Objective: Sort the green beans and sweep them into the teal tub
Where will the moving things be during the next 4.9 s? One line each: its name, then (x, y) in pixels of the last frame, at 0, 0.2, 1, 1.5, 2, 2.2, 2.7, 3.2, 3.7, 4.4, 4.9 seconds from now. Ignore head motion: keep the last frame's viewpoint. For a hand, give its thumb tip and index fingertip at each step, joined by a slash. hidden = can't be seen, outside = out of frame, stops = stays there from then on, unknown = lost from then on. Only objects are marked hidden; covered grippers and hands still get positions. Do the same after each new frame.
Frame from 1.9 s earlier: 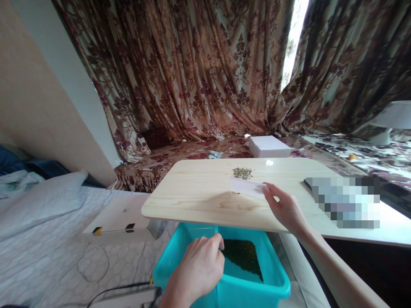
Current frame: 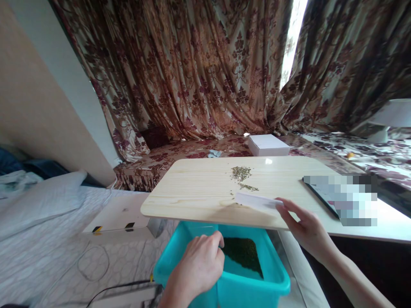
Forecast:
white paper card: (258, 203) (259, 221) (242, 198) (276, 187) (272, 188) (276, 193) (265, 186) (276, 193) (273, 195) (277, 204) (273, 206)
teal plastic tub: (222, 264) (222, 265) (214, 259) (231, 269) (235, 270) (236, 270) (239, 270) (239, 271) stops
left hand: (215, 248)/(223, 249) (215, 248)/(223, 248) (208, 246)/(216, 247) (223, 253)/(231, 255) (228, 254)/(235, 256) (228, 254)/(235, 257) (232, 254)/(238, 258) (231, 254)/(238, 258) (232, 255)/(238, 258) (229, 253)/(237, 255) (228, 251)/(235, 254)
right hand: (278, 207)/(271, 204) (282, 218)/(275, 216) (258, 198)/(251, 196) (295, 192)/(290, 189) (294, 194)/(288, 188) (295, 200)/(290, 194) (284, 189)/(277, 185) (295, 200)/(289, 194) (292, 203)/(285, 199) (301, 212)/(293, 206) (294, 217)/(286, 210)

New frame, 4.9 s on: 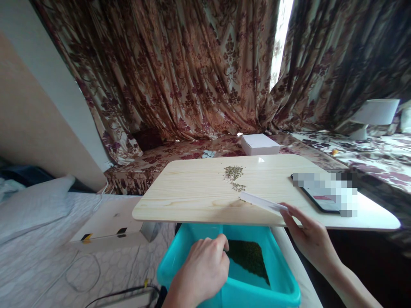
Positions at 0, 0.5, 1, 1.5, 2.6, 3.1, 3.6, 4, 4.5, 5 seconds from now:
white paper card: (263, 204) (264, 227) (258, 196) (254, 198) (257, 184) (254, 191) (259, 193) (269, 202) (263, 201) (252, 199)
small batch of green beans: (238, 188) (237, 187) (237, 187) (237, 187) (238, 187) (238, 193) (237, 194) stops
right hand: (282, 213)/(275, 206) (289, 234)/(279, 225) (277, 203)/(271, 199) (273, 205)/(266, 201) (273, 186)/(268, 182) (272, 196)/(266, 192) (279, 199)/(273, 195) (288, 212)/(282, 205) (282, 210)/(275, 204) (272, 207)/(265, 202)

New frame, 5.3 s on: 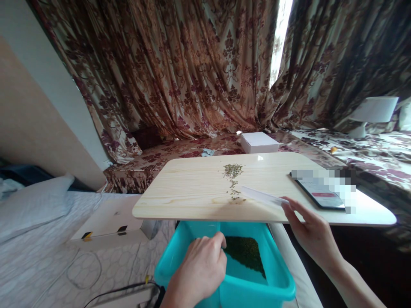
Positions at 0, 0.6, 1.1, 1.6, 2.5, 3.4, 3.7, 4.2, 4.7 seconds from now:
white paper card: (264, 198) (264, 204) (256, 211) (257, 195) (250, 200) (247, 198) (242, 198) (249, 203) (247, 199)
teal plastic tub: (224, 264) (224, 264) (223, 264) (221, 264) (220, 264) (219, 263) (218, 263) (215, 263) (214, 263)
left hand: (218, 247)/(226, 250) (218, 247)/(225, 250) (217, 248)/(225, 249) (215, 247)/(222, 248) (214, 246)/(222, 248) (213, 246)/(221, 247) (212, 246)/(219, 247) (208, 246)/(216, 247) (208, 245)/(216, 247)
right hand: (282, 206)/(276, 201) (285, 215)/(279, 207) (277, 222)/(269, 214) (276, 205)/(270, 200) (269, 208)/(260, 203) (266, 206)/(256, 203) (261, 204)/(252, 201) (268, 211)/(261, 205) (268, 209)/(261, 203)

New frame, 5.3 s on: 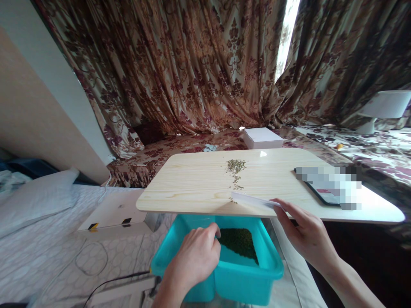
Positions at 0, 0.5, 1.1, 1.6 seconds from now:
right hand: (276, 210)/(268, 203) (271, 206)/(263, 201) (272, 209)/(263, 204) (267, 206)/(258, 203)

